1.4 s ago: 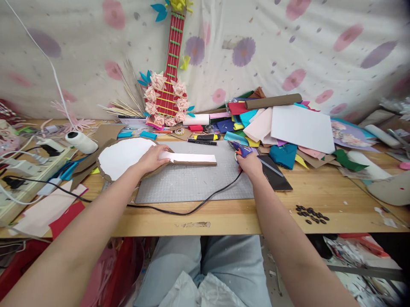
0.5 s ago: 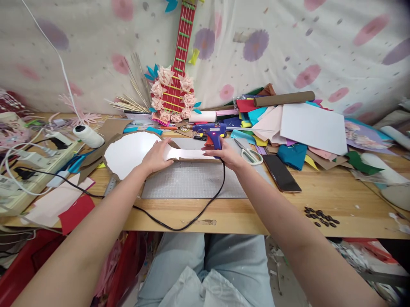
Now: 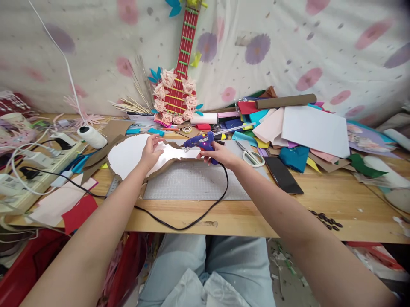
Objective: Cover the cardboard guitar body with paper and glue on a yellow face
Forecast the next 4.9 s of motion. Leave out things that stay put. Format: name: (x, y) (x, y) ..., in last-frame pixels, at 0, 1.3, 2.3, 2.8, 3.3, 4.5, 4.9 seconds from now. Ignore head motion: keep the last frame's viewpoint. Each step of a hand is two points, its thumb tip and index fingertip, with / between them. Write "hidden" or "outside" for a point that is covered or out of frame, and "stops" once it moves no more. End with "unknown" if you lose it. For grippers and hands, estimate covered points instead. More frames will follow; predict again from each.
blue hot glue gun: (202, 142) (196, 148) (195, 148) (196, 148) (192, 148) (234, 145) (234, 147)
left hand: (163, 152)/(160, 136) (163, 156)/(166, 142) (174, 162)/(174, 163) (174, 162)/(173, 161) (173, 162)/(171, 154) (176, 157)/(171, 147) (176, 157)/(171, 146)
right hand: (199, 152)/(202, 148) (192, 153)/(200, 154) (192, 152)/(200, 154) (193, 153)/(199, 155) (191, 153)/(197, 155) (230, 149)/(235, 148) (232, 155)/(239, 152)

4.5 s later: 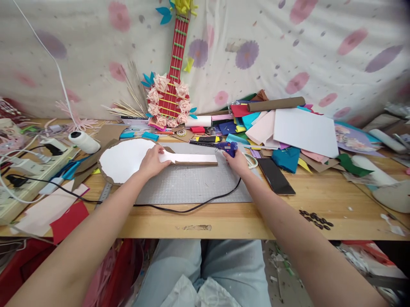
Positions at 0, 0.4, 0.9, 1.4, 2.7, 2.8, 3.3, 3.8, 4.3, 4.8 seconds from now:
small brown cardboard scrap: hidden hidden hidden (177, 128) (177, 127) (178, 128) (177, 127) (170, 155) stops
left hand: (169, 161)/(164, 151) (170, 161)/(165, 150) (168, 160)/(164, 150) (145, 141)/(148, 145) (148, 150)/(148, 151) (149, 148)/(147, 151) (147, 151)/(150, 148) (150, 150)/(153, 149) (169, 157)/(153, 146) (172, 159)/(152, 145)
right hand: (224, 152)/(229, 150) (225, 158)/(232, 154) (209, 160)/(212, 160) (190, 140)/(190, 141) (184, 137)/(184, 131) (183, 141)/(186, 133) (184, 127)/(183, 122) (170, 150)/(174, 148) (170, 151)/(175, 148) (173, 153)/(177, 148)

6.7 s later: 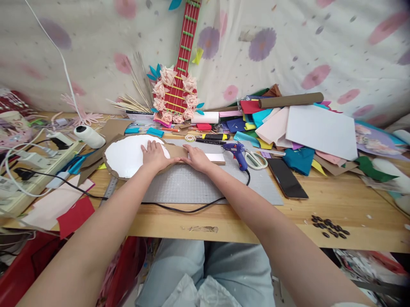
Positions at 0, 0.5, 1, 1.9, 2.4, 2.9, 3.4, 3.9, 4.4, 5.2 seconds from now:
cardboard guitar body: (150, 157) (150, 156) (150, 157) (149, 157) (149, 157) (149, 158) (149, 157) (152, 126) (142, 134) (150, 126)
small brown cardboard scrap: (176, 152) (175, 152) (175, 152) (176, 152) (176, 152) (186, 126) (202, 137) stops
right hand: (180, 158)/(183, 146) (181, 158)/(183, 147) (181, 158)/(183, 147) (180, 158)/(184, 146) (183, 154)/(184, 144) (199, 135)/(204, 129) (191, 167)/(192, 154) (189, 155)/(195, 146) (187, 163)/(195, 151) (197, 155)/(199, 152)

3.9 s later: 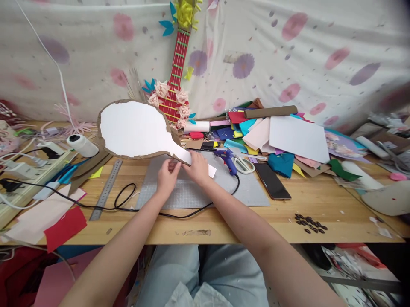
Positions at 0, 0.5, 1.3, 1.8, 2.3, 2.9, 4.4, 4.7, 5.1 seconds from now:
cardboard guitar body: (147, 135) (138, 142) (145, 135) (134, 146) (137, 138) (154, 159) (154, 163) stops
left hand: (180, 164)/(178, 162) (178, 164)/(171, 163) (172, 159)/(168, 155) (166, 165)/(167, 159) unknown
right hand: (182, 162)/(188, 153) (181, 169)/(189, 158) (190, 162)/(192, 158) (188, 167)/(189, 163) (189, 165)/(189, 161) (200, 163)/(192, 156) (221, 162)/(227, 160) stops

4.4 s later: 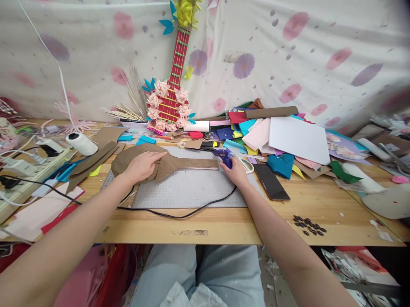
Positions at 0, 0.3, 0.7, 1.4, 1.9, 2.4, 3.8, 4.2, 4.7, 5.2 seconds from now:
left hand: (154, 161)/(164, 153) (150, 168)/(162, 153) (159, 166)/(163, 162) (160, 163)/(162, 163) (161, 160)/(165, 152) (174, 160)/(176, 151) (188, 169)/(193, 162) (187, 169)/(184, 160) (187, 169)/(184, 161) (170, 162)/(173, 154)
right hand: (220, 162)/(226, 160) (219, 162)/(225, 159) (220, 164)/(226, 158) (221, 163)/(227, 158) (221, 163)/(226, 159) (225, 162)/(232, 160) (202, 169)/(196, 164) (202, 169)/(197, 165) (202, 170)/(199, 161) (226, 159)/(227, 166)

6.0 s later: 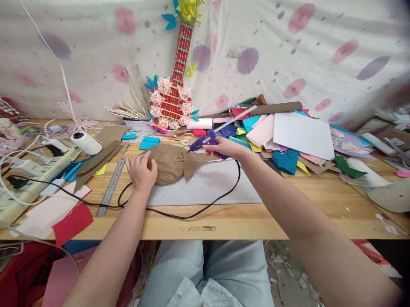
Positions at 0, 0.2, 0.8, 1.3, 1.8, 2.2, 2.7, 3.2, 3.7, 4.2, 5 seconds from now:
blue hot glue gun: (204, 142) (195, 139) (188, 140) (182, 141) (185, 138) (182, 139) (186, 137) (184, 137) (184, 136) (190, 138) (238, 149)
left hand: (152, 160)/(151, 152) (149, 161)/(150, 153) (146, 162)/(149, 155) (146, 162)/(150, 155) (146, 162)/(150, 155) (146, 163)/(150, 155) (147, 163)/(151, 155) (146, 163)/(151, 155) (146, 163)/(151, 156) (147, 164)/(151, 155) (157, 161)/(161, 151)
right hand: (202, 146)/(208, 150) (192, 144)/(201, 148) (184, 148)/(198, 149) (182, 151)/(192, 148) (183, 147)/(192, 143) (181, 150)/(191, 145) (183, 146)/(193, 144) (182, 146)/(192, 143) (182, 147)/(192, 144) (186, 146)/(195, 146) (234, 150)/(232, 154)

